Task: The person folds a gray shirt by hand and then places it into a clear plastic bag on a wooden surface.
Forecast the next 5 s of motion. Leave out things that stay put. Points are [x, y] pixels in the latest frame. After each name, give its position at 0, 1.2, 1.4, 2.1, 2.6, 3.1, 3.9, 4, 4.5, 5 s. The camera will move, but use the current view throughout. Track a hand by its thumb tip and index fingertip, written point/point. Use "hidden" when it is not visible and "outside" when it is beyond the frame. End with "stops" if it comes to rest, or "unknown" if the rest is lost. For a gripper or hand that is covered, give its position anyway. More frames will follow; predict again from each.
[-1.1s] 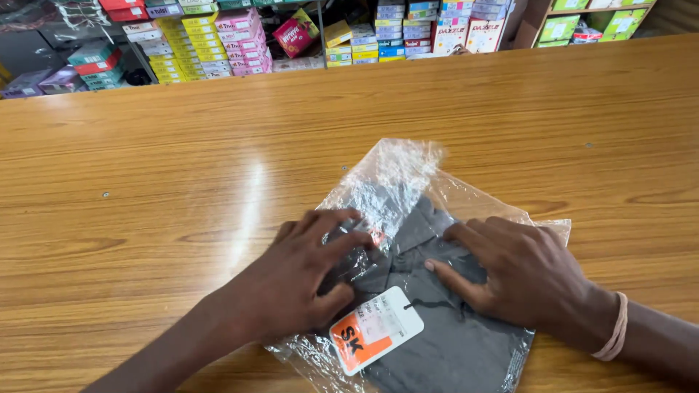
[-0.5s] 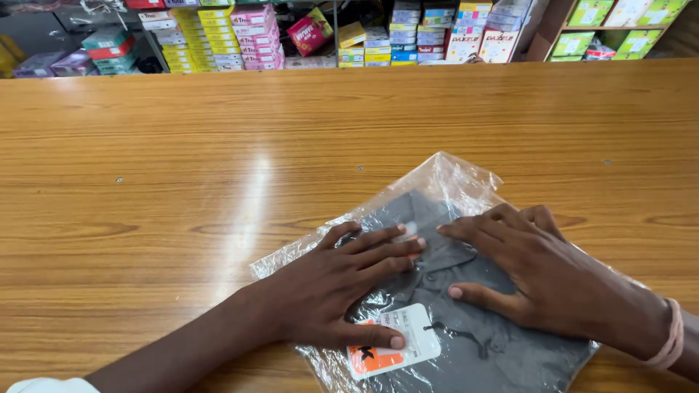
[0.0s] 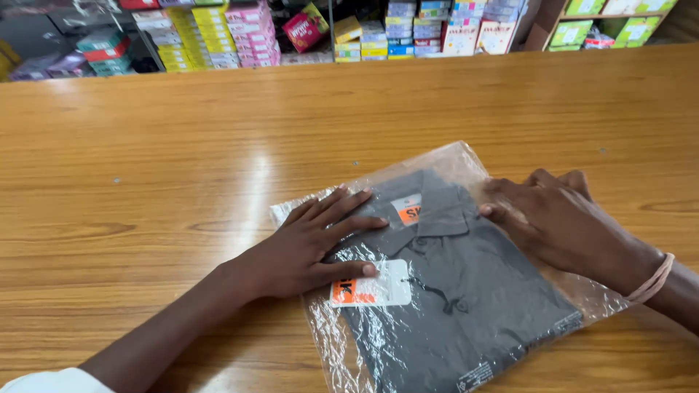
gray shirt in clear plastic bag: [442, 282] [453, 318] [452, 318] [451, 316] [447, 314] [394, 300] [398, 296] [401, 294] [408, 308] [446, 365]
left hand: [370, 276]/[381, 225] [348, 240]/[347, 203] [348, 244]/[349, 203] [381, 267]/[389, 214] [374, 273]/[373, 208] [382, 282]/[388, 220] [390, 280]/[382, 219] [389, 278]/[382, 218] [394, 296]/[391, 229] [421, 360]/[426, 272]
right hand: [484, 215]/[485, 194] [491, 211]/[492, 207] [501, 209]/[497, 207] [458, 256]/[445, 199] [478, 237]/[462, 187] [454, 302]/[430, 217] [447, 319]/[439, 219] [451, 293]/[440, 207] [495, 202]/[480, 204] outside/[452, 392]

